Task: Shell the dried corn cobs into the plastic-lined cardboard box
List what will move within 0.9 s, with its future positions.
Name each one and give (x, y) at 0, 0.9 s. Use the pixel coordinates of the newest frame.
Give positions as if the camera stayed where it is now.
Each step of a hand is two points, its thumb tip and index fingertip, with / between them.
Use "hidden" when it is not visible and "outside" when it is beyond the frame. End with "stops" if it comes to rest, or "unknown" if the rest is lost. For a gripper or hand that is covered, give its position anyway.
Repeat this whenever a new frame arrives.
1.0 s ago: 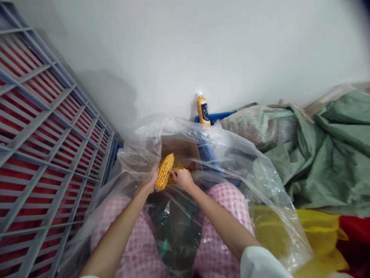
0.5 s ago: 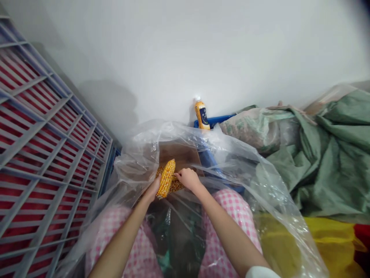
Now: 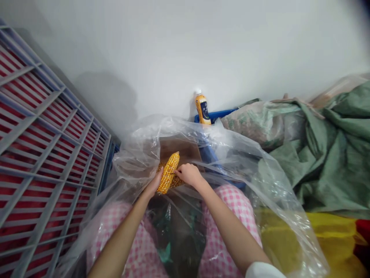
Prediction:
right hand: (175, 170)/(180, 174) (182, 155)/(184, 162)

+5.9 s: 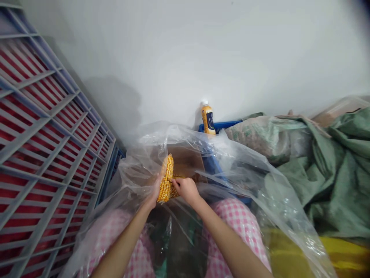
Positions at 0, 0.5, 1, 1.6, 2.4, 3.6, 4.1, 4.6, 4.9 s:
dried yellow corn cob: hidden hidden (175, 179) (175, 178) (175, 178) (182, 175) stops
right hand: (173, 179)/(175, 186) (185, 166)/(186, 172) (192, 158)/(188, 164) (183, 162)/(185, 169) (187, 157)/(188, 161) stops

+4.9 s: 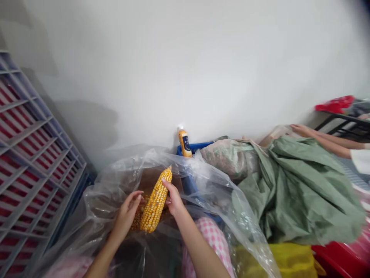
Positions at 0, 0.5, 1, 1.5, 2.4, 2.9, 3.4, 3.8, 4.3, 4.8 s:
dried yellow corn cob: (157, 200) (156, 203) (154, 205) (153, 207) (153, 206) (154, 205) (155, 204) (154, 204) (154, 204) (151, 207)
left hand: (144, 195)/(143, 194) (150, 201)/(150, 201) (151, 203)/(154, 204) (150, 203)/(154, 204) (151, 207)/(154, 206) (150, 207)/(154, 206) (149, 207)/(153, 208) (149, 206)/(153, 204) (149, 205)/(151, 204) (147, 206)/(148, 209)
right hand: (163, 181)/(163, 186) (161, 183)/(161, 189) (155, 187)/(158, 192) (153, 190)/(156, 192) (152, 190)/(156, 193) (153, 190)/(156, 192) (153, 191)/(156, 190) (153, 190)/(155, 190) (153, 190)/(156, 191) (151, 192)/(153, 193)

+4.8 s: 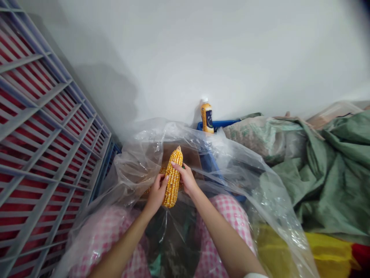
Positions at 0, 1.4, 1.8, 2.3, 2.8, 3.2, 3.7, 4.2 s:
left hand: (168, 176)/(168, 179) (165, 179)/(165, 178) (162, 173)/(162, 166) (158, 168)/(165, 169) (173, 182)/(170, 169) stops
right hand: (172, 164)/(173, 165) (170, 163)/(173, 167) (173, 161)/(174, 163) (179, 158)/(177, 163) stops

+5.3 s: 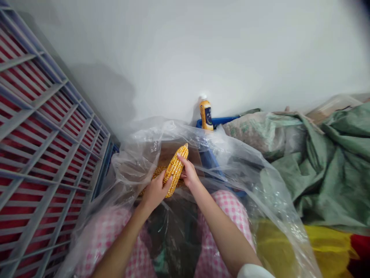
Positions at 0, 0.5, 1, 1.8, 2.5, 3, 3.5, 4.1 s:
left hand: (170, 177)/(169, 174) (167, 177)/(169, 172) (171, 177)/(169, 172) (164, 171)/(165, 169) (172, 178)/(170, 169) (168, 175)/(170, 169) (165, 172)/(167, 169) (168, 178)/(167, 169)

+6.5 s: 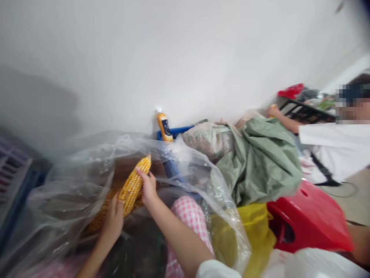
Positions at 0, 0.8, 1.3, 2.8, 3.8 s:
right hand: (136, 170)/(139, 170) (138, 169)/(139, 171) (136, 170)/(138, 172) (135, 172)/(138, 174) (131, 174)/(135, 176)

